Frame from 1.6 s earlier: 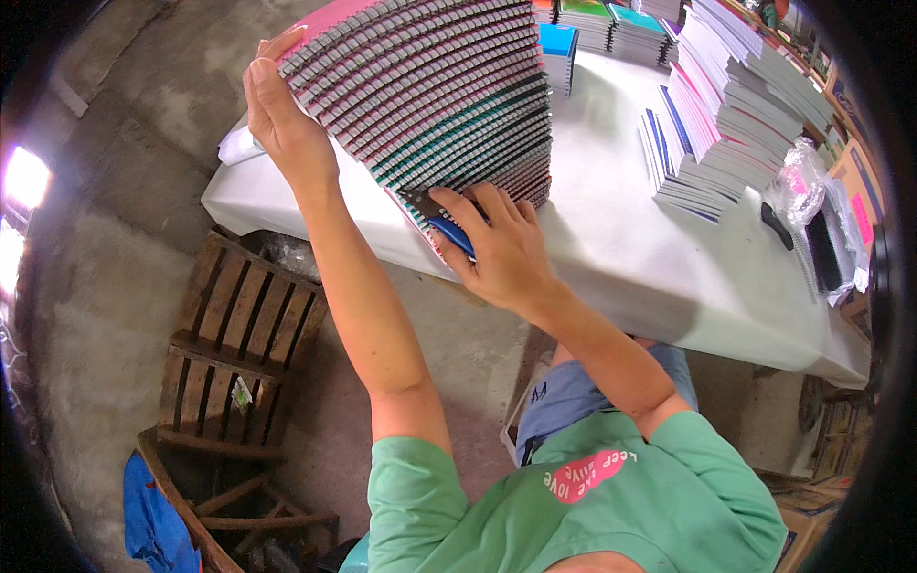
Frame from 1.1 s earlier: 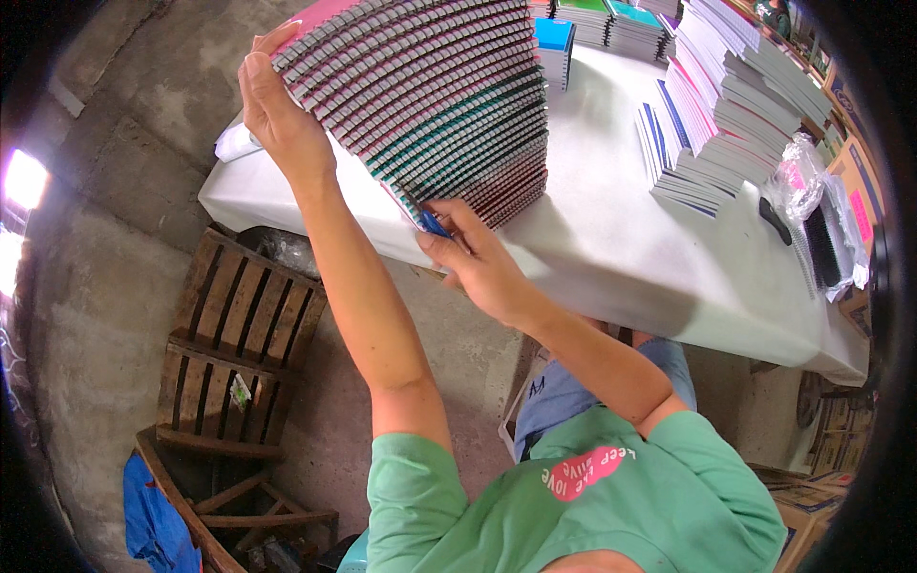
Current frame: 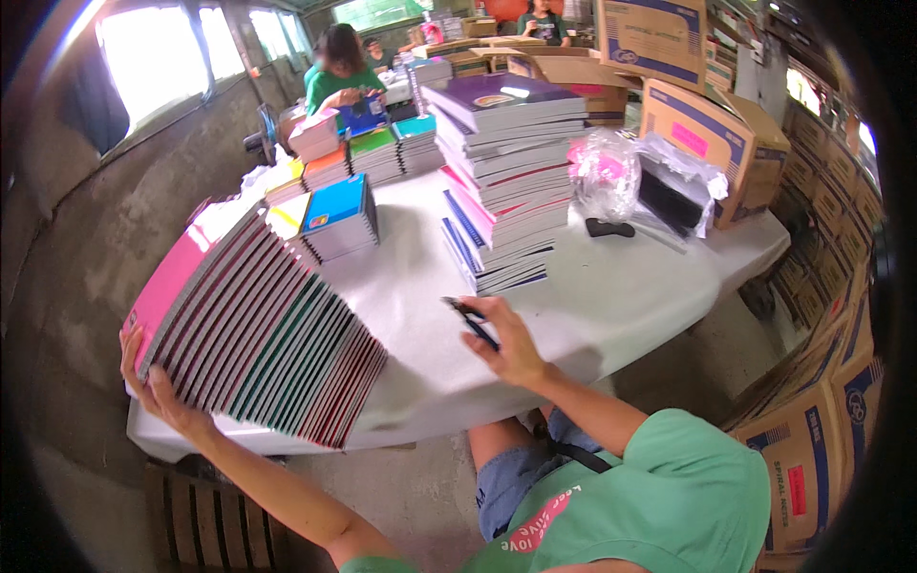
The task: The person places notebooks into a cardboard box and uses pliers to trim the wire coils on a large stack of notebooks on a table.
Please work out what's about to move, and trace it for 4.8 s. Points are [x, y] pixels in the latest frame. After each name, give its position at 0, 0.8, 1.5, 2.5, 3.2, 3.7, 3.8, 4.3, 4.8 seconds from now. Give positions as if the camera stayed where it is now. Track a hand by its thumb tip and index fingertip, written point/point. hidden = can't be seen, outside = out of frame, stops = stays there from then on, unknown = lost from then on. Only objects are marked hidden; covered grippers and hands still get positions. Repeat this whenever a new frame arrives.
blue-handled pliers: [473, 321] [401, 384] [282, 426] [278, 423] [277, 421] [265, 421] stops
tall stack of spiral notebooks with pink top cover: [255, 329] [263, 382] [237, 369] [238, 359] [236, 351] stops
left hand: [157, 367]/[135, 330] [115, 376]/[123, 332] [118, 363]/[141, 321] [124, 362]/[141, 321] stops
right hand: [465, 339]/[466, 303] [407, 391]/[382, 360] [288, 439]/[260, 411] [282, 439]/[267, 416] [281, 435]/[257, 404] [275, 434]/[249, 400] [272, 433]/[245, 402] [269, 430]/[247, 395] [261, 439]/[242, 406]

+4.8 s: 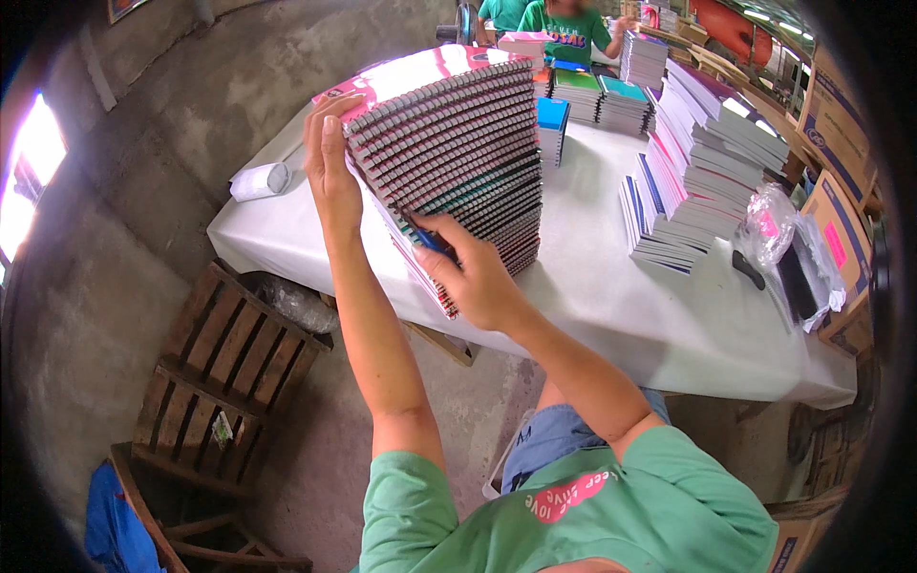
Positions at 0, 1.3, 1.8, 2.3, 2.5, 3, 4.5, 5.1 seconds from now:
blue-handled pliers: [427, 239] [426, 251] [430, 222] [428, 234] [436, 214] [423, 210] [444, 198] [419, 190]
left hand: [327, 117]/[359, 100] [327, 118]/[361, 100] [330, 117]/[363, 100] [328, 117]/[362, 101] [328, 117]/[360, 100] [329, 116]/[361, 101] [346, 153]/[366, 102] [345, 151]/[364, 102]
right hand: [418, 259]/[415, 220] [435, 227]/[416, 227] [425, 241]/[431, 187] [420, 239]/[415, 215] [428, 232]/[434, 181] [419, 231]/[421, 181] [433, 219]/[441, 170] [425, 205]/[422, 168]

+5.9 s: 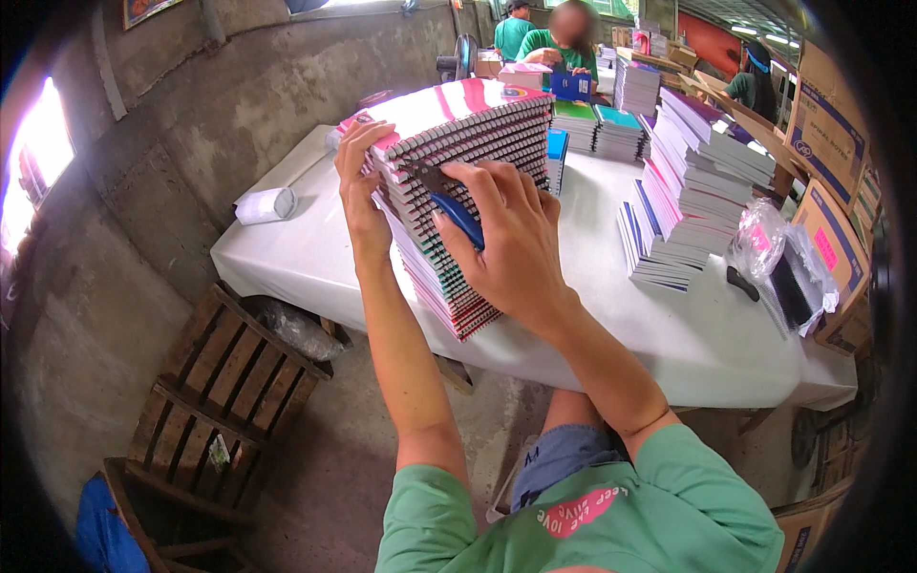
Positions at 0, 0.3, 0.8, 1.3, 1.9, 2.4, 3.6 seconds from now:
blue-handled pliers: [449, 205] [445, 206] [440, 238] [435, 203] [429, 200] [584, 258] [668, 315]
tall stack of spiral notebooks with pink top cover: [458, 193] [457, 195] [455, 193] [459, 192] [458, 196] [464, 205] [393, 225]
left hand: [376, 178]/[384, 128] [374, 179]/[388, 131] [374, 180]/[388, 131] [371, 150]/[393, 128] [372, 147]/[390, 128] [320, 180]/[308, 131] [357, 273]/[375, 279]
right hand: [447, 224]/[457, 175] [444, 221]/[452, 174] [443, 206]/[430, 221] [433, 221]/[442, 174] [425, 218]/[435, 187] [585, 274]/[595, 240] [511, 272]/[515, 281]

